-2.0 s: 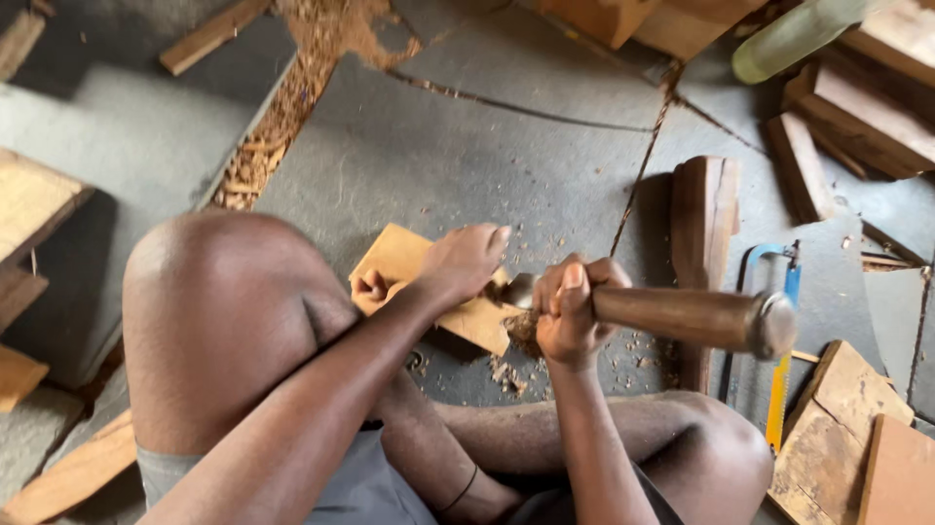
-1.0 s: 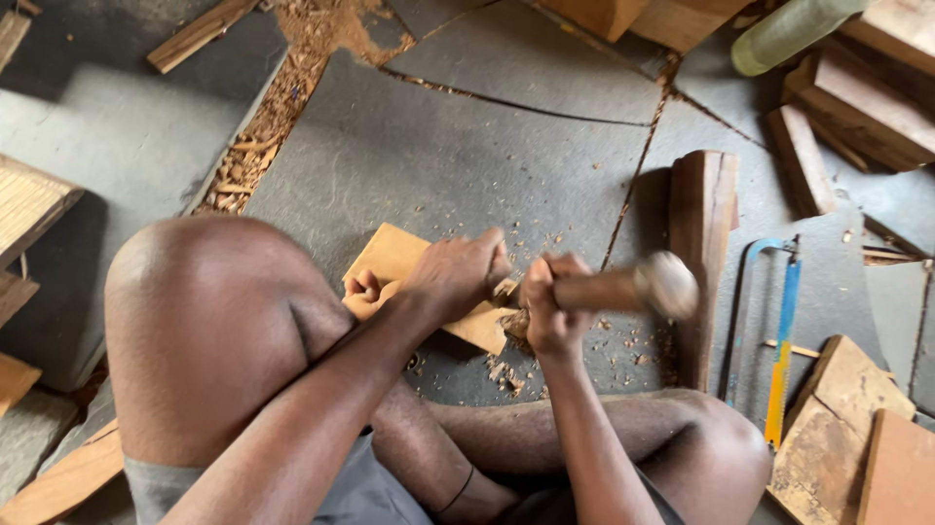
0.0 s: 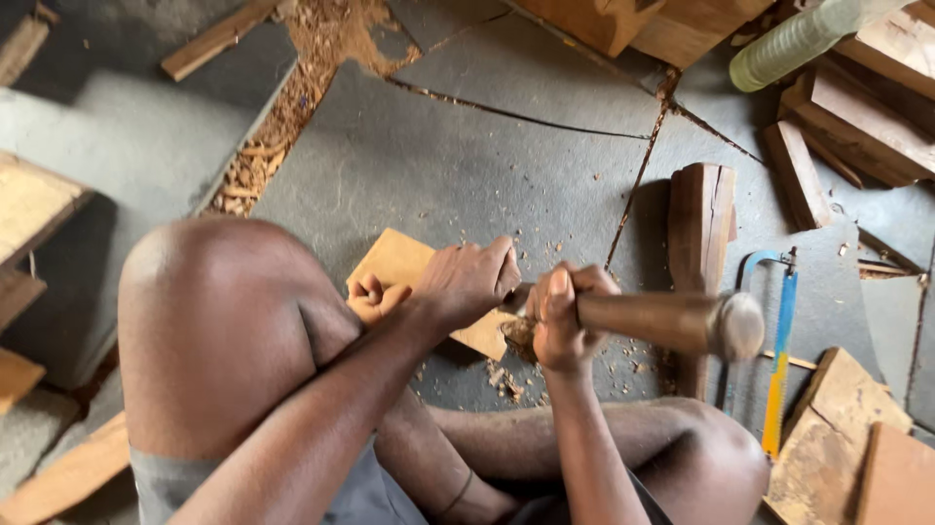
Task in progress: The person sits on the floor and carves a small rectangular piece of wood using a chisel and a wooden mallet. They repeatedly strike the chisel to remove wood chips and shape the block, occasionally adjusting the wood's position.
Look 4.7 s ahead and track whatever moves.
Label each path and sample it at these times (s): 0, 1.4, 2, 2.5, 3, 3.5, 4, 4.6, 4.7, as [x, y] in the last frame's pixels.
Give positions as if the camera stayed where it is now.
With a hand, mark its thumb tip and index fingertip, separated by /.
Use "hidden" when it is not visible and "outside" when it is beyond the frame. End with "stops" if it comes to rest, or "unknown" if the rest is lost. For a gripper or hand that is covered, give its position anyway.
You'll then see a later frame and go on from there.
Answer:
wide chisel with wooden handle: [611, 312] [661, 285] [616, 321] [592, 322] [590, 320] [645, 336] [694, 349] [596, 318] [674, 344]
left hand: [511, 260]/[502, 260] [492, 235]/[465, 257] [498, 268]/[474, 269] [487, 255]/[477, 265] [484, 251]/[472, 263] [480, 249]/[471, 267] [487, 250]/[475, 264] [477, 257]/[465, 269] [479, 254]/[467, 266]
right hand: [562, 273]/[563, 291] [603, 262]/[604, 286] [564, 291]/[561, 311] [537, 289]/[540, 311] [537, 288]/[539, 308] [571, 308]/[572, 287] [578, 296]/[577, 286] [547, 297]/[547, 308] [545, 293]/[544, 304]

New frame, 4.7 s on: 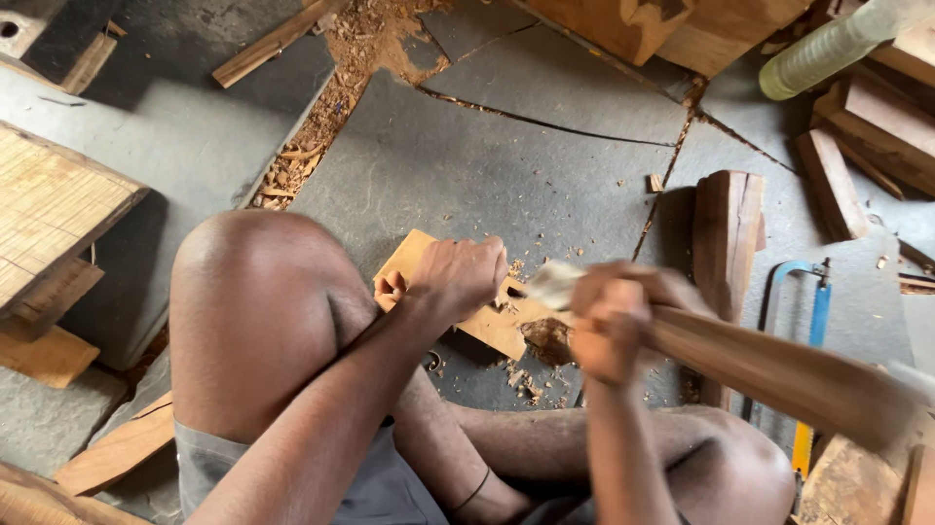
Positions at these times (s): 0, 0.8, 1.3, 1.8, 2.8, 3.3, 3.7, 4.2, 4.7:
wide chisel with wooden handle: [694, 341] [720, 363] [708, 362] [588, 282] [636, 308] [671, 320] [706, 340] [661, 324] [613, 303]
left hand: [500, 252]/[488, 265] [500, 252]/[488, 261] [502, 252]/[488, 261] [509, 254]/[497, 257] [530, 263]/[502, 275] [515, 254]/[498, 277] [509, 252]/[492, 275] [514, 258]/[496, 282] [510, 260]/[497, 272]
right hand: [563, 289]/[562, 300] [642, 321]/[630, 326] [600, 316]/[587, 297] [537, 287]/[549, 272] [579, 276]/[580, 298] [607, 287]/[606, 282] [621, 294]/[616, 291] [594, 293]/[592, 310] [564, 282]/[558, 285]

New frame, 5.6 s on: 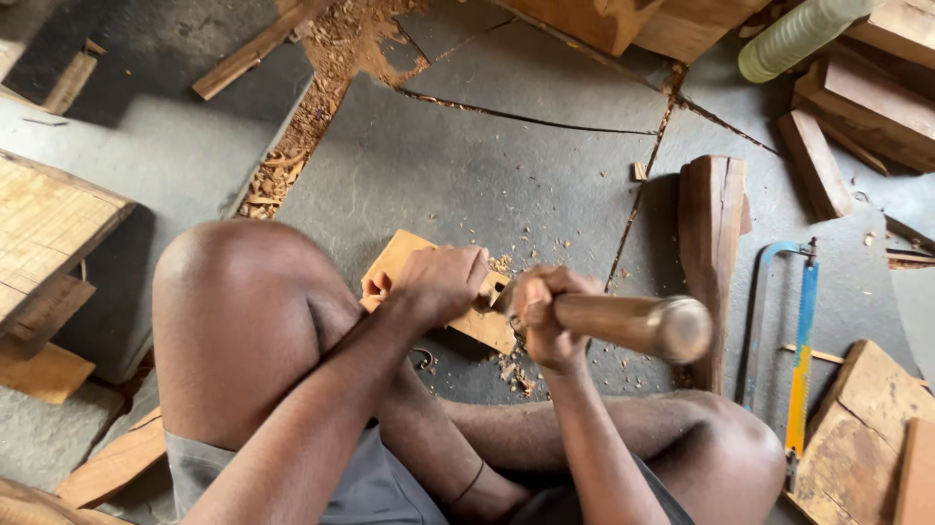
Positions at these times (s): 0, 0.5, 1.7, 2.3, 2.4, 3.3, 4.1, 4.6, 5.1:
wide chisel with wooden handle: [584, 314] [658, 334] [607, 321] [652, 321] [632, 313] [593, 309] [655, 319] [647, 316] [589, 297]
left hand: [486, 255]/[473, 273] [491, 251]/[476, 269] [492, 264]/[471, 287] [493, 262]/[476, 277] [489, 255]/[472, 273] [499, 251]/[487, 263] [504, 235]/[489, 268] [504, 234]/[488, 270] [508, 235]/[494, 256]
right hand: [533, 296]/[531, 290] [579, 291]/[588, 285] [558, 301]/[547, 284] [592, 289]/[589, 307] [581, 285]/[579, 307] [546, 277]/[549, 298] [582, 281]/[579, 281] [585, 288]/[578, 299] [550, 283]/[546, 287]

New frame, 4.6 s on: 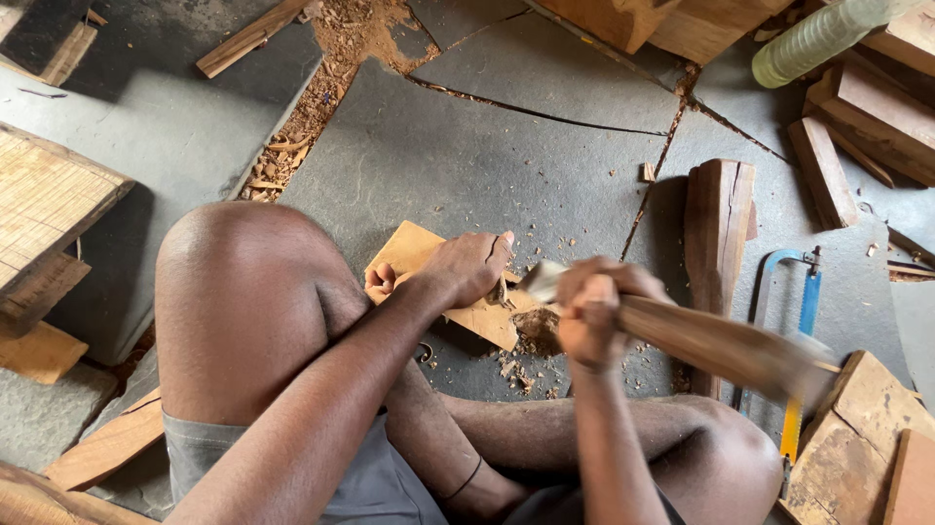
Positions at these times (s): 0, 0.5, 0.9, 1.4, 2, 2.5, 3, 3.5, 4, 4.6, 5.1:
wide chisel with wooden handle: [654, 322] [596, 301] [578, 296] [614, 291] [624, 295] [626, 294] [622, 294] [621, 297] [626, 285] [623, 309] [588, 315]
small rectangular wood piece: [498, 289] [493, 289] [491, 281] [487, 274] [491, 271] [491, 269] [498, 280] [482, 290] [479, 287] [497, 266] [492, 277]
left hand: [509, 236]/[491, 271] [513, 237]/[499, 257] [503, 227]/[490, 256] [495, 206]/[485, 258] [507, 224]/[493, 252] [512, 254]/[497, 245] [522, 263]/[485, 260] [510, 224]/[481, 264] [512, 237]/[479, 258] [532, 252]/[499, 248] [515, 226]/[490, 253]
right hand: [593, 293]/[585, 303] [556, 286]/[552, 290] [531, 279]/[536, 294] [568, 272]/[567, 295] [579, 282]/[589, 299] [580, 278]/[591, 300] [578, 277]/[586, 299] [572, 280]/[581, 301] [573, 271]/[583, 282] [576, 277]/[576, 300] [540, 288]/[543, 310]

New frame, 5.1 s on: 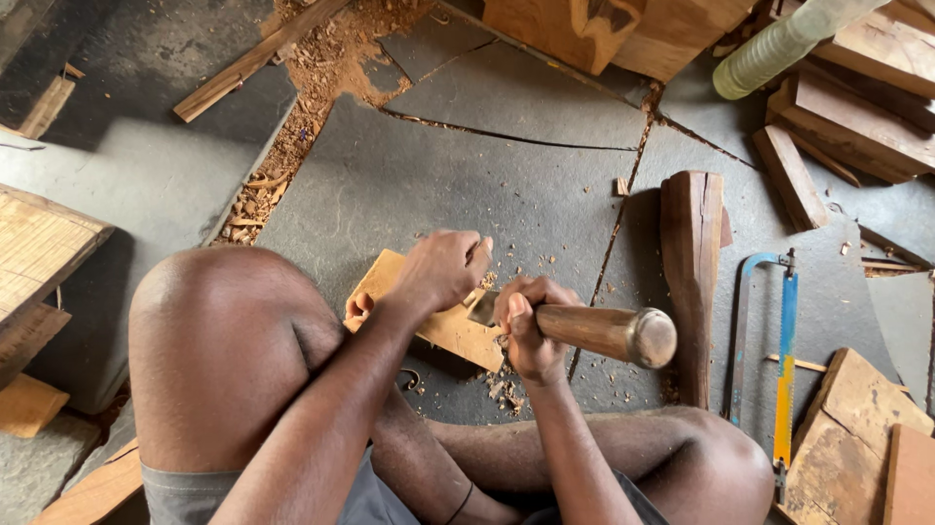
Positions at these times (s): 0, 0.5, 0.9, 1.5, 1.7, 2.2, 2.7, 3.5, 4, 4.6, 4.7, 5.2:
wide chisel with wooden handle: [564, 324] [568, 322] [593, 325] [577, 310] [679, 344] [672, 339] [541, 313] [558, 316] [572, 329] [552, 316] [551, 319] [582, 332]
small rectangular wood piece: [473, 293] [465, 298] [463, 295] [462, 291] [460, 295] [462, 295] [455, 288] [464, 294] [466, 298] [456, 303] stops
left hand: [492, 242]/[470, 270] [496, 244]/[474, 273] [492, 246]/[464, 271] [484, 243]/[459, 265] [483, 243]/[457, 265] [484, 239]/[464, 269] [484, 245]/[455, 270] [496, 258]/[448, 284] [506, 258]/[460, 277] [486, 241]/[459, 270] [481, 239]/[459, 276] [470, 223]/[456, 263]
right hand: [516, 300]/[522, 321] [523, 304]/[525, 318] [536, 298]/[538, 317] [524, 286]/[526, 304] [604, 303]/[600, 317] [533, 279]/[533, 289] [488, 295]/[498, 307] [521, 289]/[531, 309] [532, 303]/[543, 321] [515, 295]/[524, 310] [513, 298]/[522, 313] [534, 301]/[530, 314]

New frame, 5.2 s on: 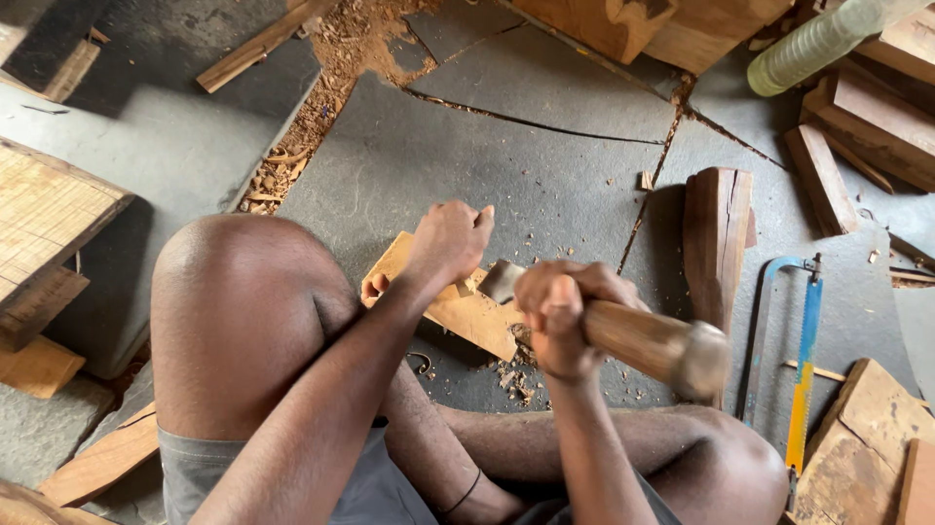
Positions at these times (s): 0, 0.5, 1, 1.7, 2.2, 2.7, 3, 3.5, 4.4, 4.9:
wide chisel with wooden handle: [606, 325] [632, 325] [571, 309] [735, 381] [658, 330] [581, 298] [715, 374] [706, 356] [584, 298] [635, 305]
right hand: [560, 290]/[552, 303] [548, 282]/[547, 301] [522, 275]/[533, 297] [542, 274]/[545, 283] [591, 284]/[582, 311] [546, 274]/[544, 282] [616, 322]/[602, 335] [644, 306]/[642, 322] [538, 272]/[545, 287] [567, 269]/[571, 275]

